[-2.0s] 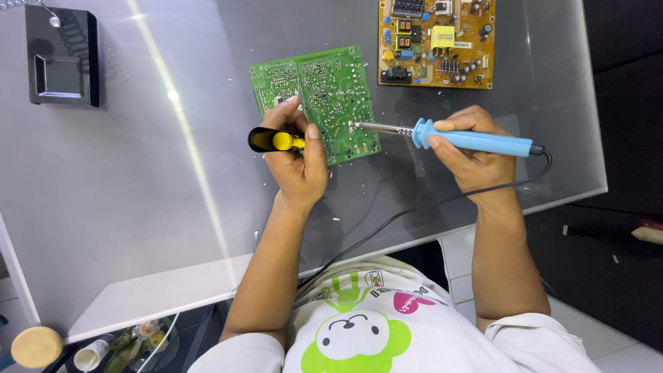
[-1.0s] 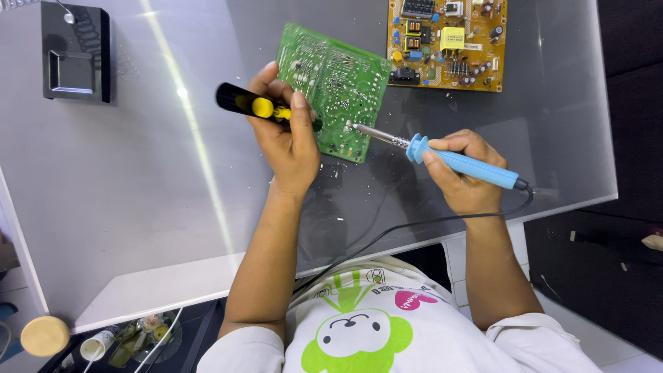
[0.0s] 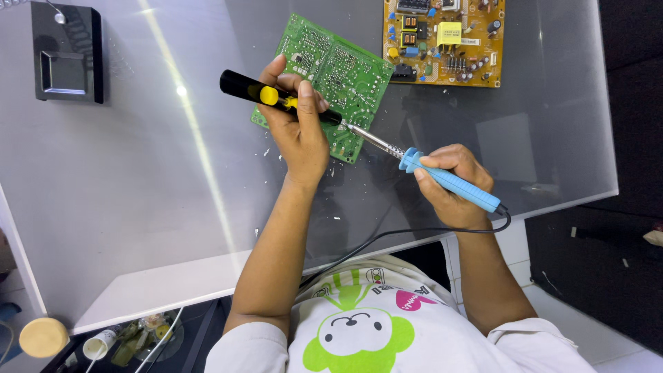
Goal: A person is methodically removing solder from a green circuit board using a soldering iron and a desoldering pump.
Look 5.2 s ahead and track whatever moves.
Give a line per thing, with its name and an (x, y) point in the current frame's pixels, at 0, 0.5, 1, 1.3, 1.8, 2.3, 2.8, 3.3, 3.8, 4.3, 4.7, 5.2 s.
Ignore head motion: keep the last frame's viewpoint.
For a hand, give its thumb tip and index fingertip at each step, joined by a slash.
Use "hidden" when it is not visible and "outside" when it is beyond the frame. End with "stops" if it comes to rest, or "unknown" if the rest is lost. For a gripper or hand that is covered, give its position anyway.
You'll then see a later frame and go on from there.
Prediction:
blue soldering iron: (423, 166) (428, 164) (441, 163) (437, 161) (433, 161) (431, 159) (435, 156) (433, 154) (430, 156) (436, 155) (449, 155) (438, 158)
black and yellow desoldering pump: (282, 100) (292, 101) (274, 114) (241, 115) (228, 114) (243, 109) (259, 101) (275, 104) (285, 105) (299, 103) (272, 105) (232, 123)
left hand: (303, 87)/(283, 64) (315, 90)/(294, 64) (222, 141)/(303, 120) (167, 115)/(261, 133) (205, 101)/(211, 81) (242, 92)/(234, 78) (272, 87)/(238, 58) (292, 91)/(260, 63) (306, 91)/(273, 64) (321, 93)/(294, 60) (264, 100)/(290, 87) (197, 104)/(205, 79)
right hand: (418, 168)/(426, 163) (424, 164)/(430, 160) (442, 161)/(445, 159) (436, 161)/(441, 157) (431, 160)/(436, 157) (430, 157)/(436, 154) (431, 153)/(435, 150) (427, 152)/(433, 147) (425, 156)/(431, 151) (432, 153)/(437, 148) (448, 153)/(451, 149) (436, 155)/(440, 152)

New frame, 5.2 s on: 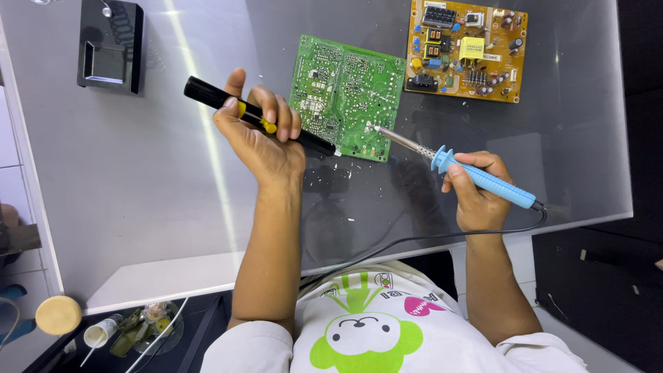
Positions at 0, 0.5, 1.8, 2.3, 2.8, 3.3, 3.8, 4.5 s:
green circuit board: (346, 97) (346, 97) (338, 108) stops
blue soldering iron: (456, 166) (454, 166) (449, 162) (450, 162) (466, 159) (460, 161) (459, 161) (384, 137)
black and yellow desoldering pump: (262, 118) (263, 116) (306, 101) (319, 95) (326, 91) (269, 111) (268, 116) (399, 208)
left hand: (232, 98)/(241, 75) (235, 101)/(246, 85) (325, 81)/(278, 59) (336, 77)/(294, 52) (344, 80)/(315, 50) (221, 85)/(274, 110) (208, 101)/(243, 78) (409, 260)/(422, 150)
right hand: (454, 163)/(458, 160) (453, 163)/(456, 161) (444, 158)/(452, 156) (445, 159)/(452, 156) (466, 159)/(471, 156) (460, 160)/(464, 156) (457, 160)/(460, 155) (369, 183)/(395, 152)

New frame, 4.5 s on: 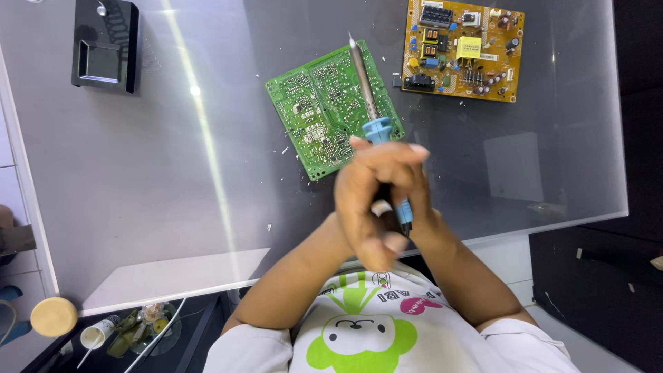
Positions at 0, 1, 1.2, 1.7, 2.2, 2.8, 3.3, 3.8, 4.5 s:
blue soldering iron: (380, 137) (363, 118) (367, 107) (434, 125) (463, 153) (458, 151) (461, 147) (459, 150) (407, 110)
black and yellow desoldering pump: (394, 207) (392, 191) (390, 194) (258, 126) (266, 112) (274, 116) (295, 104) (327, 93) (331, 95)
left hand: (404, 260)/(417, 149) (429, 233)/(428, 166) (411, 268)/(432, 187) (258, 116)/(244, 95) (279, 99)/(241, 74) (218, 135)/(284, 98) (225, 108)/(303, 111) (283, 81)/(341, 104) (315, 91)/(347, 83)
right hand: (365, 182)/(391, 151) (368, 115)/(360, 115) (370, 112)/(357, 118) (470, 165)/(445, 114) (478, 146)/(465, 143) (477, 142)/(459, 143) (474, 135)/(460, 137) (472, 141)/(461, 144) (405, 124)/(398, 118)

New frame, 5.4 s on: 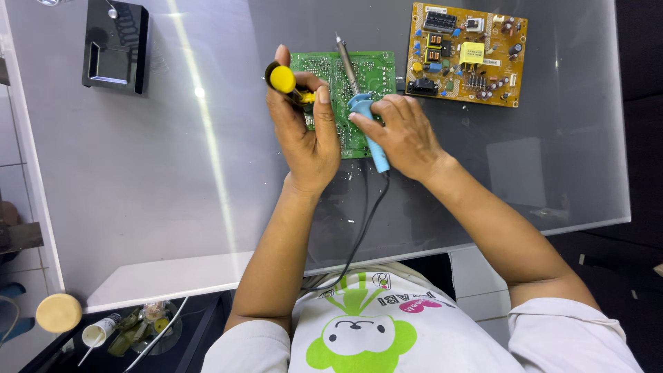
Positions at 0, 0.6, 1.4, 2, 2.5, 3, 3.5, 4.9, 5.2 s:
blue soldering iron: (362, 108) (353, 107) (353, 107) (353, 107) (353, 107) (353, 107) (353, 107) (456, 122) (455, 123)
black and yellow desoldering pump: (295, 90) (338, 105) (364, 132) (367, 118) (279, 40) (234, 75) (225, 81) (285, 98) (284, 98)
left hand: (320, 93)/(281, 57) (337, 122)/(357, 72) (383, 148)/(375, 130) (394, 123)/(382, 117) (315, 11)/(307, 44) (218, 37)/(233, 69) (196, 53)/(216, 71) (305, 93)/(307, 81) (305, 95)/(306, 83)
right hand: (366, 124)/(354, 116) (401, 118)/(412, 71) (413, 147)/(436, 147) (414, 136)/(437, 136) (401, 124)/(407, 92) (339, 115)/(344, 108) (424, 107)/(407, 98) (477, 115)/(468, 119) (476, 115)/(467, 119)

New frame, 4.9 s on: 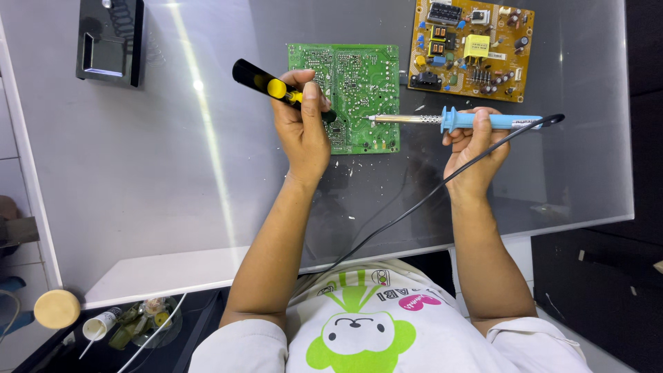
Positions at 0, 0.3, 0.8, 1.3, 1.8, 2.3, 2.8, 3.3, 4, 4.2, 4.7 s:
blue soldering iron: (461, 119) (459, 120) (462, 118) (458, 112) (460, 119) (482, 126) (464, 135) (456, 136) (455, 136) (451, 135) (448, 143)
black and yellow desoldering pump: (286, 93) (285, 94) (280, 93) (291, 97) (305, 93) (297, 92) (261, 124) (238, 123) (224, 119) (235, 118) (263, 105)
left hand: (307, 88)/(308, 76) (307, 90)/(308, 78) (305, 89)/(303, 76) (314, 92)/(310, 77) (327, 88)/(325, 76) (320, 85)/(324, 80) (196, 135)/(284, 144) (162, 139)/(260, 144) (200, 113)/(225, 103) (209, 108)/(231, 103) (285, 103)/(268, 83)
right hand: (482, 112)/(473, 116) (481, 111)/(472, 115) (478, 108)/(477, 107) (463, 101)/(470, 102) (468, 111)/(473, 112) (503, 122)/(504, 119) (481, 129)/(482, 127) (472, 131)/(472, 130) (472, 132)/(473, 130) (468, 139)/(474, 132) (465, 139)/(464, 139)

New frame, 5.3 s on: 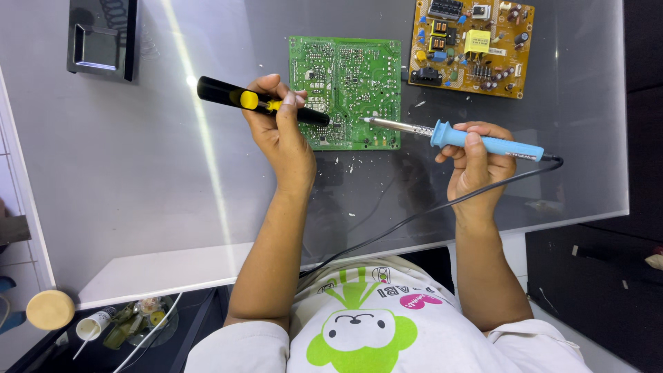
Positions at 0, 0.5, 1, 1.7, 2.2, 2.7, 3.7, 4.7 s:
blue soldering iron: (454, 137) (454, 137) (454, 140) (449, 147) (450, 146) (463, 145) (446, 150) (444, 152)
black and yellow desoldering pump: (264, 104) (269, 105) (276, 106) (288, 104) (294, 103) (308, 102) (227, 125) (289, 105)
left hand: (290, 95)/(271, 80) (286, 92)/(271, 79) (294, 94)/(278, 77) (310, 92)/(294, 74) (315, 93)/(301, 75) (331, 95)/(324, 79) (206, 118)/(215, 106) (309, 96)/(290, 82)
right hand: (473, 132)/(473, 132) (475, 130)/(475, 130) (469, 133)/(471, 137) (455, 144)/(462, 148) (458, 144)/(464, 146) (480, 144)/(483, 144) (459, 149)/(462, 150) (457, 152)/(461, 153)

